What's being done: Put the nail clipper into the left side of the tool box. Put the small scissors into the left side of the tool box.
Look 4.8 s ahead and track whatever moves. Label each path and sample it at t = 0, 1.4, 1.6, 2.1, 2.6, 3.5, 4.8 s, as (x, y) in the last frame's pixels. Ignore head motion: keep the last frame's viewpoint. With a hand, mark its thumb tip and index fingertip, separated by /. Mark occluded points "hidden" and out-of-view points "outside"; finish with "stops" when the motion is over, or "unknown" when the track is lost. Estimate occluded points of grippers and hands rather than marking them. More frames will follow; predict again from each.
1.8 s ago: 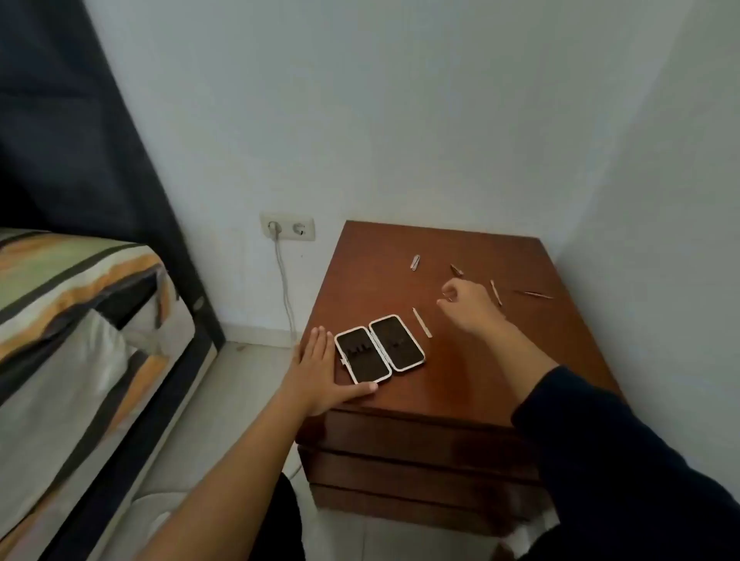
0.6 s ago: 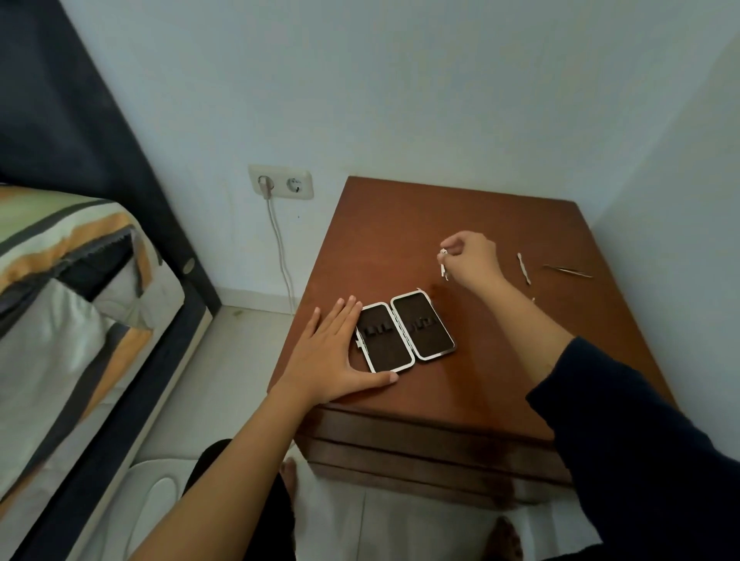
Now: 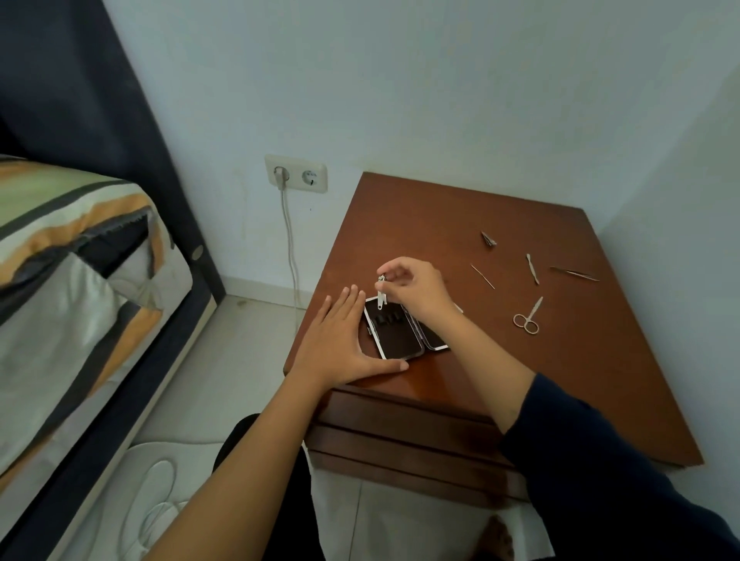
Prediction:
silver nail clipper: (380, 291) (380, 303) (379, 307) (381, 321) stops
slanted silver nail clipper: (488, 239) (488, 239) (488, 239) (488, 239) (488, 239) (433, 248) (400, 316)
right hand: (375, 286)/(377, 277) (370, 297)/(377, 285) (366, 299)/(374, 285) (376, 312)/(370, 305) (420, 280)/(409, 272) (437, 248)/(432, 241) (399, 321)/(391, 303)

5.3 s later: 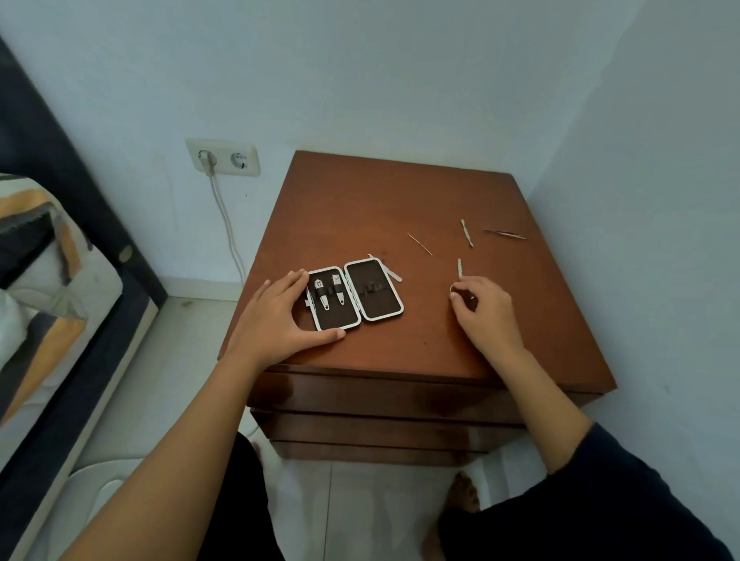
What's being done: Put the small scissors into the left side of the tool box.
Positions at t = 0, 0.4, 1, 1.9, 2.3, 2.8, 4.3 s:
small silver scissors: (461, 283) (461, 289) (439, 280) (426, 275) (421, 281) (356, 315) (331, 306)
right hand: (456, 295)/(454, 289) (462, 293)/(468, 293) (440, 278)/(441, 285) (434, 271)/(435, 274) (421, 274)/(418, 274) (355, 309)/(351, 309) (344, 330)/(337, 316)

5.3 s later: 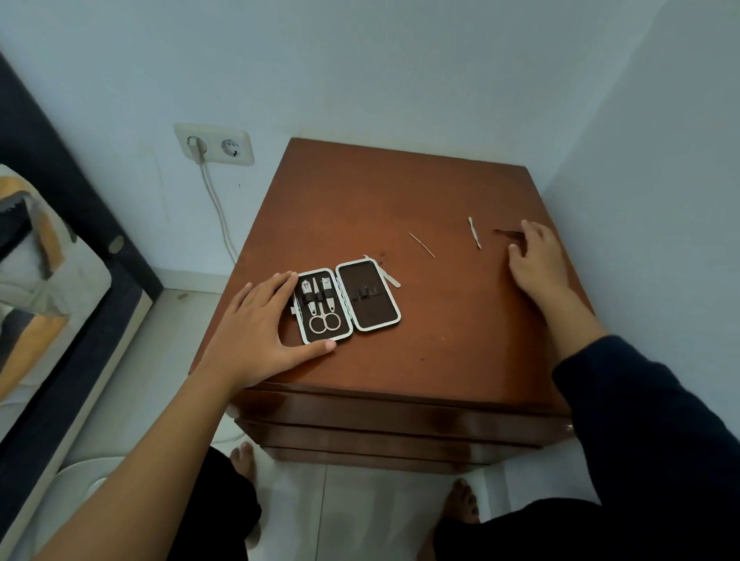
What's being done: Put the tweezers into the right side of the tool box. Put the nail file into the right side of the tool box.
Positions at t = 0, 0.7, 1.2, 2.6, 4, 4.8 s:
metal tweezers: (512, 234) (429, 267) (347, 270) (359, 298) stops
flat metal nail file: (385, 273) (385, 273) (385, 273) (385, 273) (405, 292) (361, 317)
right hand: (514, 245)/(526, 223) (435, 255)/(429, 256) (344, 267)/(347, 263) (361, 308)/(356, 274) (420, 294)/(425, 302) (374, 321)/(367, 319)

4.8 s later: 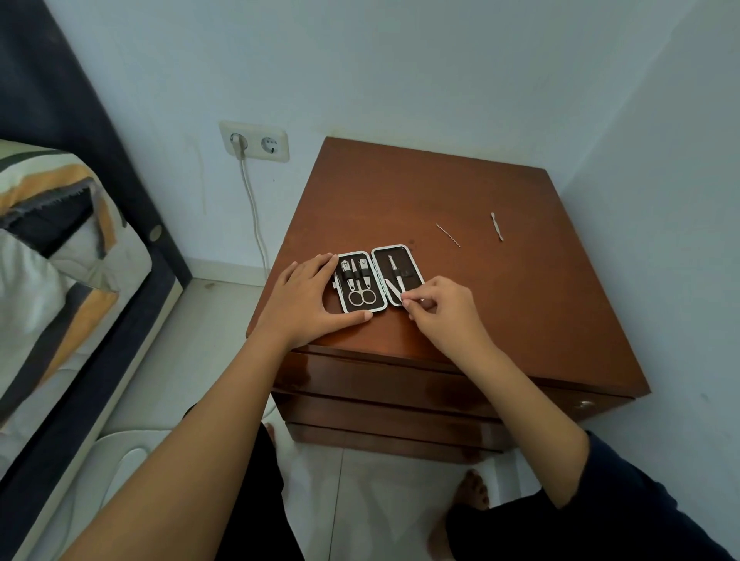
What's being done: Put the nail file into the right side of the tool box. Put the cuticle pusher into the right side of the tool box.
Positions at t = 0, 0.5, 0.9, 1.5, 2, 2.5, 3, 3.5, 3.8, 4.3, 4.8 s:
flat metal nail file: (397, 293) (392, 287) (389, 282) stops
metal cuticle pusher: (497, 227) (497, 227) (497, 227) (495, 222) (480, 276) (474, 283) (418, 290) (416, 284) (416, 281) (412, 279) (411, 277)
right hand: (407, 298)/(400, 297) (388, 300)/(393, 280) (393, 305)/(397, 290) (480, 242)/(500, 224) (491, 291)/(486, 287) (479, 285)/(482, 292) (426, 288)/(422, 292) (419, 282)/(414, 288) (413, 285)/(417, 286) (411, 303)/(413, 291) (417, 297)/(417, 286)

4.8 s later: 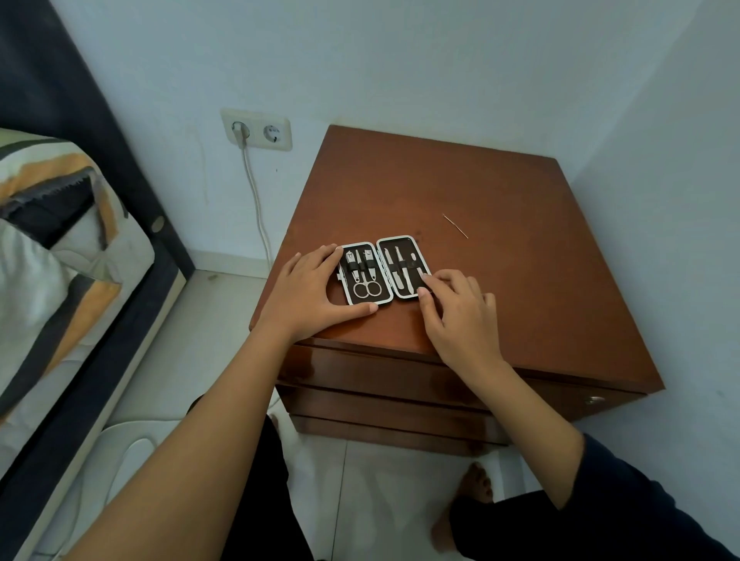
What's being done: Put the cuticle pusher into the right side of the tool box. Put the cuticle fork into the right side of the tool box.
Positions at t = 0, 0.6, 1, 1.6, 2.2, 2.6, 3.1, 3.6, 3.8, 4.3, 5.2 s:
thin metal cuticle fork: (456, 226) (457, 226) (454, 222) (424, 281) (415, 276) (416, 276) (415, 274) (412, 272) (411, 270) (414, 275) (411, 266)
right hand: (425, 289)/(424, 278) (467, 235)/(465, 233) (466, 223)/(467, 233) (435, 287)/(425, 284) (429, 283)/(420, 278) (423, 286)/(417, 274) (433, 294)/(419, 288) (428, 283)/(412, 277) (417, 284)/(409, 264) (419, 291)/(418, 273) (431, 288)/(435, 289)

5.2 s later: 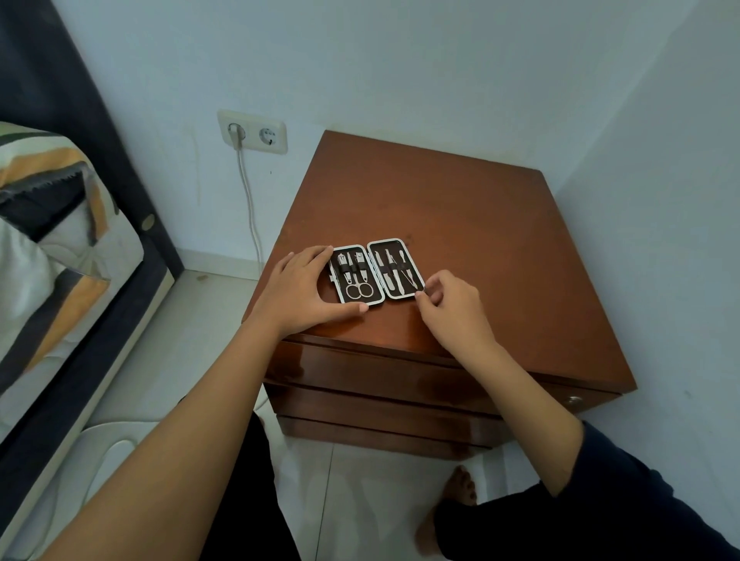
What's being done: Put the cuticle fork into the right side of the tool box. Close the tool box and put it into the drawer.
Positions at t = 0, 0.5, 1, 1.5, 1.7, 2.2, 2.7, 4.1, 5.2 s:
checkered manicure case: (377, 273) (376, 277) (377, 277) (379, 268) (376, 283) (374, 282) (376, 284) (376, 284) (393, 369)
brown wooden drawer: (423, 375) (423, 375) (423, 375) (423, 375) (423, 375) (423, 375) (423, 375) (436, 523) (440, 499)
left hand: (367, 303)/(334, 243) (362, 306)/(345, 255) (362, 305)/(346, 260) (361, 296)/(347, 260) (361, 295)/(345, 259) (357, 287)/(343, 253) (309, 295)/(294, 263) (244, 431)/(211, 388) (323, 279)/(297, 248)
right hand: (420, 289)/(424, 290) (424, 279)/(414, 268) (422, 272)/(418, 257) (419, 242)/(417, 234) (415, 274)/(408, 264) (395, 290)/(395, 278) (482, 318)/(481, 299) (643, 498)/(667, 475) (385, 397)/(381, 326)

